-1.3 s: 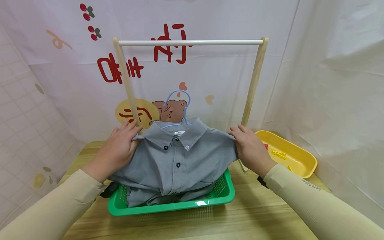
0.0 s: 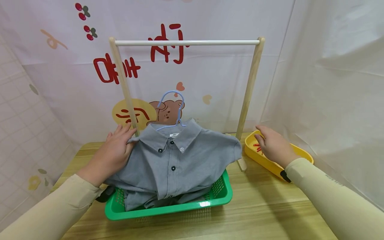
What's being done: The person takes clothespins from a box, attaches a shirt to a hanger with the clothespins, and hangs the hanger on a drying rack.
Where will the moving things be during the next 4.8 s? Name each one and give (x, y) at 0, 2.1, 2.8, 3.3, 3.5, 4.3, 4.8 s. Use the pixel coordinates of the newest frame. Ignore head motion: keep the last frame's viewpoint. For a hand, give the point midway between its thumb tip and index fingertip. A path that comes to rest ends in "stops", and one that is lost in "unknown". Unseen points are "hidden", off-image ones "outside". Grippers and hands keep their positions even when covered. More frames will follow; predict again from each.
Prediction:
yellow clothespin: hidden hidden hidden hidden hidden (219, 137) (186, 139)
right hand: (257, 131) (286, 167) (285, 163) (277, 147) (269, 141) (221, 138) (187, 141)

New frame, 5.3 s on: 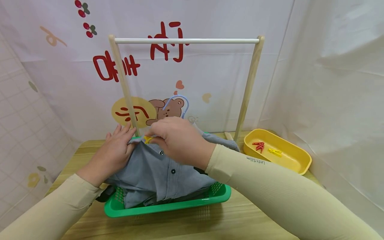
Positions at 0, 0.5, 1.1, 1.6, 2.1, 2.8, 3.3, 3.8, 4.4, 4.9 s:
light blue hanger: (183, 117) (183, 123) (183, 123) (183, 124) (183, 114) (180, 124) stops
yellow clothespin: (148, 139) (138, 139) stops
right hand: (149, 140) (135, 139) (140, 141) (138, 139) (157, 136) (215, 120) (244, 119) (266, 131) (275, 147) (278, 156)

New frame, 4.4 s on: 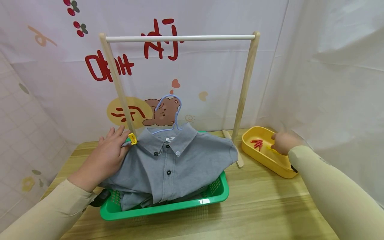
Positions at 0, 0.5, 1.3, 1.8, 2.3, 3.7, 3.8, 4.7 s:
yellow clothespin: (271, 150) (271, 150) hidden hidden hidden (231, 129) (228, 129) (209, 135)
right hand: (273, 145) (277, 154) (278, 159) unknown

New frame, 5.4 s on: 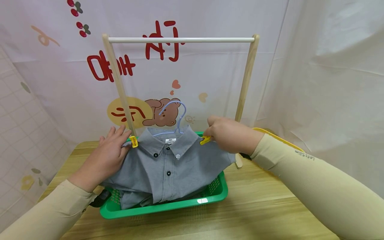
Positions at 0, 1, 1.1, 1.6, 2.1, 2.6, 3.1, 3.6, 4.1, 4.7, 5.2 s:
gray button-up shirt: (168, 168) hidden hidden hidden (168, 168) (168, 168) (168, 167) (168, 166) (168, 166) (171, 164) (176, 161)
light blue hanger: (178, 127) hidden hidden hidden (174, 125) (174, 125) (174, 124) (173, 124) (174, 124) (183, 120) (194, 116)
yellow clothespin: (134, 141) (134, 141) (134, 141) (134, 141) (134, 141) (134, 141) (134, 141) (130, 142) (129, 143) (138, 137) (149, 129)
yellow clothespin: (206, 140) (205, 137) (206, 135) (207, 132) (207, 132) (207, 132) (206, 131) (206, 131) (207, 130) (215, 128) (224, 126)
right hand: (210, 140) (204, 133) (205, 131) (211, 131) (211, 137) (211, 141) (211, 140) (213, 140) (212, 137) (220, 135) (227, 133)

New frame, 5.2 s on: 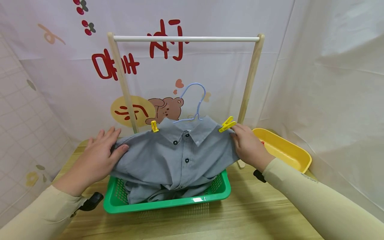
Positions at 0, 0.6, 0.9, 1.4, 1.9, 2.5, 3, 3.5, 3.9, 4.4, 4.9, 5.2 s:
gray button-up shirt: (180, 159) (183, 158) (186, 157) (190, 156) (195, 156) (200, 155) (204, 154) (205, 154) (206, 153) stops
light blue hanger: (197, 115) (205, 112) (210, 111) (219, 109) (226, 109) (232, 109) (237, 108) (238, 108) (241, 107) (242, 107) (245, 106) (246, 107)
yellow clothespin: (154, 126) (163, 122) (168, 120) (178, 117) (188, 118) (196, 117) (201, 116) (203, 116) (205, 114) (207, 114) (209, 112) (210, 112)
yellow clothespin: (227, 125) (235, 123) (238, 123) (246, 122) (253, 122) (260, 121) (264, 121) (266, 120) (268, 119) (270, 120) (272, 120) (273, 120)
green plastic basket: (168, 179) (168, 179) (168, 179) (168, 179) (168, 179) (172, 178) (172, 177) (171, 176) (167, 175) (157, 175) (152, 175) (149, 176)
left hand: (124, 138) (123, 151) (128, 160) (128, 164) (125, 165) (125, 165) (126, 165) (124, 163) (119, 162) (109, 162) (104, 162) (101, 161)
right hand: (230, 131) (237, 130) (240, 129) (248, 129) (256, 129) (262, 128) (266, 127) (268, 127) (270, 126) (272, 127) (275, 126) (276, 127)

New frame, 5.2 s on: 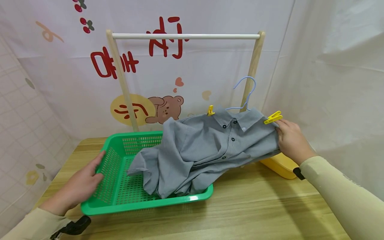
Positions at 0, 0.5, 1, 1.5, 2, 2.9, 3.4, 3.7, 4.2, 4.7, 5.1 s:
gray button-up shirt: (208, 150) (207, 150) (206, 151) (207, 150) (208, 151) (209, 151) (210, 151) (210, 151) (211, 151) (213, 153) (216, 157)
light blue hanger: (246, 105) (247, 105) (248, 105) (250, 105) (251, 105) (253, 105) (255, 105) stops
yellow clothespin: (211, 111) (211, 111) (213, 111) (215, 110) (216, 110) (218, 110) (220, 110) (220, 111) (220, 111) (220, 113) (221, 115)
yellow clothespin: (274, 118) (274, 118) (275, 119) (277, 118) (278, 118) (280, 118) (282, 118) stops
green plastic basket: (150, 175) (144, 176) (138, 176) (133, 177) (128, 177) (119, 177) (116, 177) (114, 177) (112, 177) (109, 178) (106, 178)
left hand: (101, 161) (95, 162) (89, 161) (85, 162) (80, 162) (71, 160) (67, 160) (65, 160) (62, 160) (59, 161) (56, 162)
right hand: (277, 124) (277, 125) (279, 126) (281, 125) (282, 125) (285, 124) (287, 125) stops

